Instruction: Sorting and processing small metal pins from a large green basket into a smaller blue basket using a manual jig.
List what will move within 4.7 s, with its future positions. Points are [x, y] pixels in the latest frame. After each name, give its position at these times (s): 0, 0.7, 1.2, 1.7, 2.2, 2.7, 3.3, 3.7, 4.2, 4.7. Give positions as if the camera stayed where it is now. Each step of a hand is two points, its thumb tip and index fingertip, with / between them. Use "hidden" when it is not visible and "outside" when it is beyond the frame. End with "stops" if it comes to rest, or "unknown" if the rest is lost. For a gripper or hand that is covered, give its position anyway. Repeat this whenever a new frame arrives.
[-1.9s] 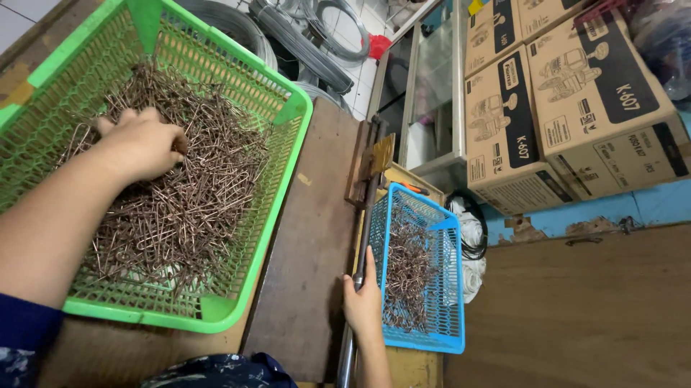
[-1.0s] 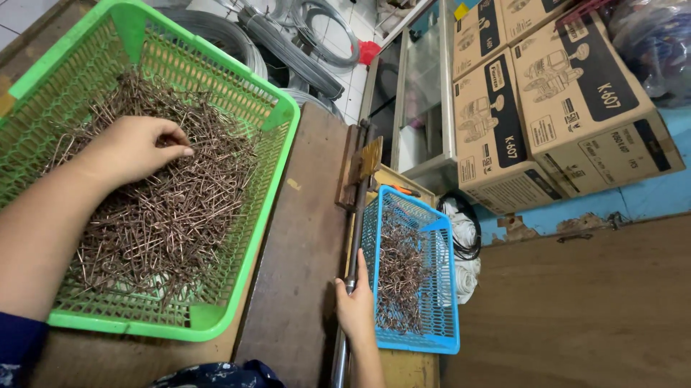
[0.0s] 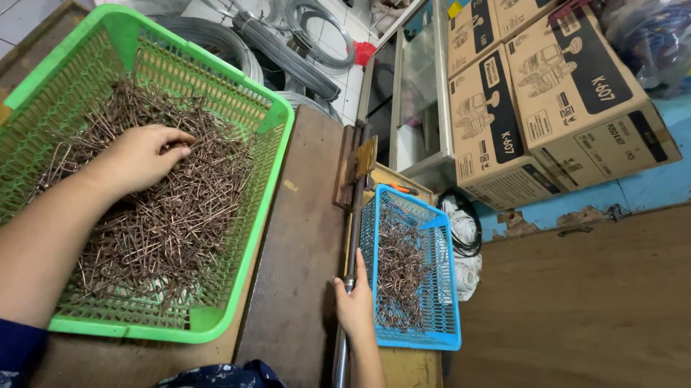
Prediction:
long metal jig lever: [352, 255] [351, 255] [350, 250] [383, 255] [380, 246] [370, 239] stops
thin copper wire pin: hidden [204, 145] [253, 168] [333, 159] [347, 160] [348, 159] [357, 166] stops
left hand: [183, 154]/[190, 142] [184, 156]/[189, 145] [227, 170]/[234, 166] [319, 158]/[312, 160] [339, 154]/[340, 156] [337, 142]/[338, 151] [339, 162]/[335, 157] [343, 162]/[339, 158] [341, 163]/[338, 158] [368, 165]/[379, 147]
right hand: [338, 284]/[360, 251] [336, 283]/[359, 249] [336, 280]/[359, 246] [373, 267]/[388, 229] [371, 274]/[386, 234] [358, 280]/[376, 241] [353, 280]/[375, 243] stops

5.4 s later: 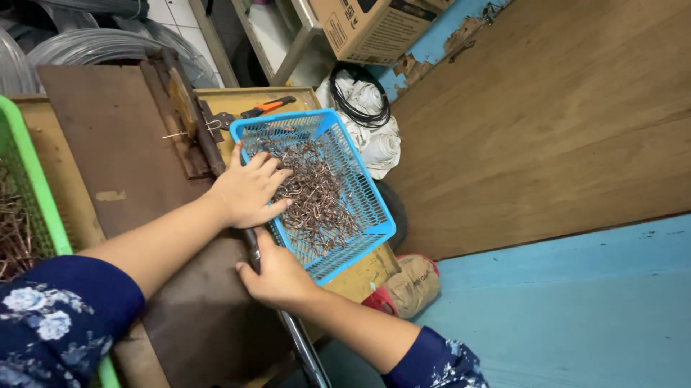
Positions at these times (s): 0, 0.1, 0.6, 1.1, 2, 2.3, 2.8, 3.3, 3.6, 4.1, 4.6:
long metal jig lever: [245, 222] [243, 222] [238, 220] [237, 213] [244, 224] [238, 221] [237, 214] [259, 218] [244, 218] [243, 221] [243, 225]
thin copper wire pin: [189, 131] [189, 131] [189, 131] [189, 131] [189, 131] [189, 131] [183, 131] [187, 162] [189, 177] hidden hidden
left hand: [287, 203]/[285, 172] [286, 204]/[285, 173] [283, 207]/[287, 176] [280, 203]/[289, 170] [252, 172]/[253, 152] [160, 126]/[135, 110] [162, 138]/[156, 126] [168, 158]/[161, 150] [159, 173]/[155, 167] [153, 136]/[158, 84] unknown
right hand: [236, 270]/[252, 232] [239, 265]/[254, 235] [239, 258]/[248, 235] [243, 255]/[252, 242] [248, 261]/[259, 230] [244, 262]/[265, 216] [245, 262]/[262, 218] [256, 249]/[265, 183] [253, 265]/[258, 204] [253, 273]/[259, 221] [249, 270]/[256, 219]

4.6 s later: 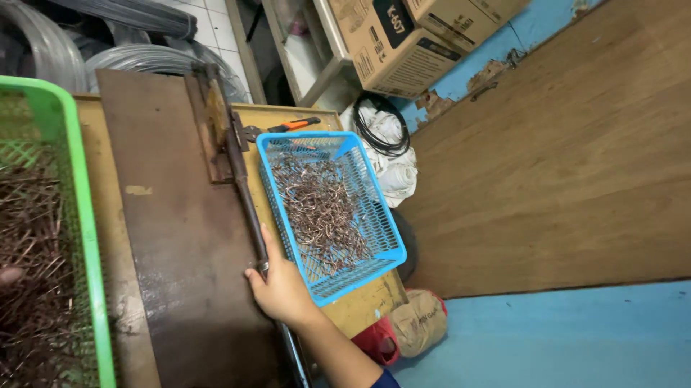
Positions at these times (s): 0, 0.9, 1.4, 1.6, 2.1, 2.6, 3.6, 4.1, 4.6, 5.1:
long metal jig lever: [255, 230] [273, 219] [276, 221] [276, 222] [277, 222] [278, 222] [279, 222] [279, 221] [276, 228] [272, 238]
right hand: [254, 275]/[268, 226] [270, 258]/[281, 219] [272, 253]/[281, 219] [272, 254]/[281, 221] [272, 253]/[282, 220] [274, 252]/[284, 222] [275, 253]/[286, 224] [275, 253]/[285, 224] [271, 256]/[283, 227] [268, 264]/[278, 222]

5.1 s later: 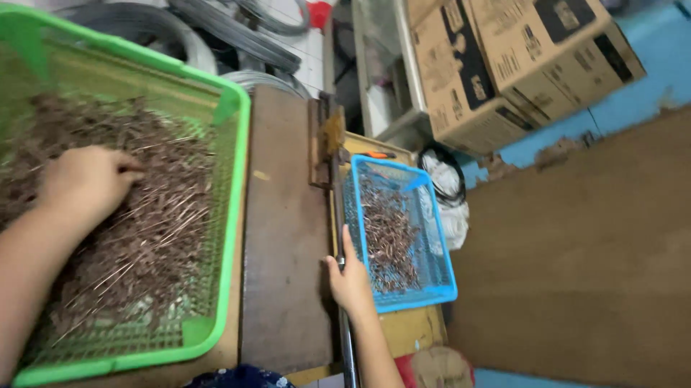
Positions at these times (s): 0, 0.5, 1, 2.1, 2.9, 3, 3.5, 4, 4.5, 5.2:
long metal jig lever: [339, 239] [337, 237] [368, 240] [351, 222] [349, 224] [350, 224] [351, 225] [341, 229] [337, 227] [329, 231]
thin copper wire pin: hidden [179, 182] [294, 149] [320, 148] [323, 150] [323, 150] [325, 150] stops
left hand: [132, 178]/[131, 170] [158, 183]/[165, 173] [280, 150]/[274, 147] [304, 149]/[302, 144] [307, 150]/[305, 146] [307, 150]/[305, 147] [308, 149]/[304, 140] [380, 237]/[391, 212] [376, 241]/[385, 218] [368, 244]/[385, 220]
right hand: [330, 262]/[348, 227] [328, 271]/[349, 230] [364, 259]/[371, 211] [348, 265]/[359, 218] [344, 268]/[356, 222] [344, 268]/[356, 222] [346, 270]/[358, 224] [337, 263]/[343, 259] [329, 256]/[339, 252] [323, 263]/[329, 267]

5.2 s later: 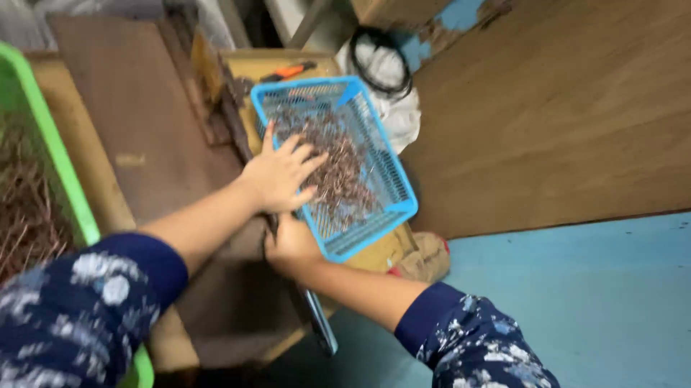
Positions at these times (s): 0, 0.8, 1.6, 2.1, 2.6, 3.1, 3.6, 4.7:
long metal jig lever: [262, 196] [263, 189] [270, 209] [290, 208] [273, 202] [272, 199] [274, 211] [276, 192]
thin copper wire pin: [218, 105] [218, 105] [205, 109] [200, 158] [198, 144] hidden hidden hidden
left hand: [311, 195]/[322, 161] [312, 195]/[317, 160] [194, 108]/[185, 103] [186, 160]/[175, 159] [175, 148]/[152, 152] unknown
right hand: [268, 233]/[278, 233] [267, 235]/[276, 223] [275, 250]/[280, 196] [288, 235]/[282, 167] [280, 250]/[284, 198] [277, 252]/[277, 199] [277, 247]/[278, 198] [283, 232]/[280, 184]

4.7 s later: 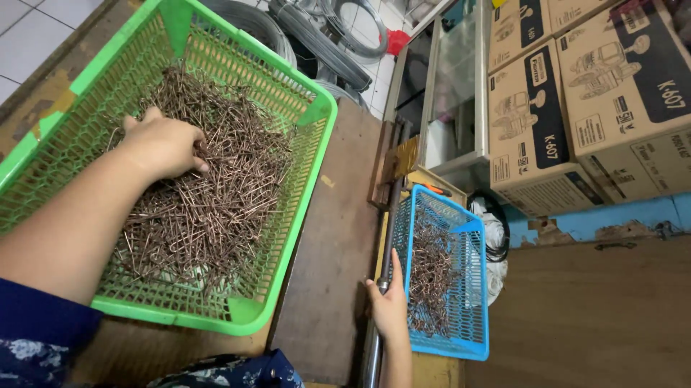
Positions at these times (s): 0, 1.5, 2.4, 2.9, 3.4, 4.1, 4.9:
handful of copper wire pins: hidden hidden hidden hidden hidden [250, 183] [240, 148]
left hand: [208, 169]/[200, 161] [255, 244]/[269, 170] [231, 211]/[256, 171] [244, 172]/[256, 140] [244, 210]/[253, 162] [240, 192]/[252, 164] [250, 135]/[247, 120]

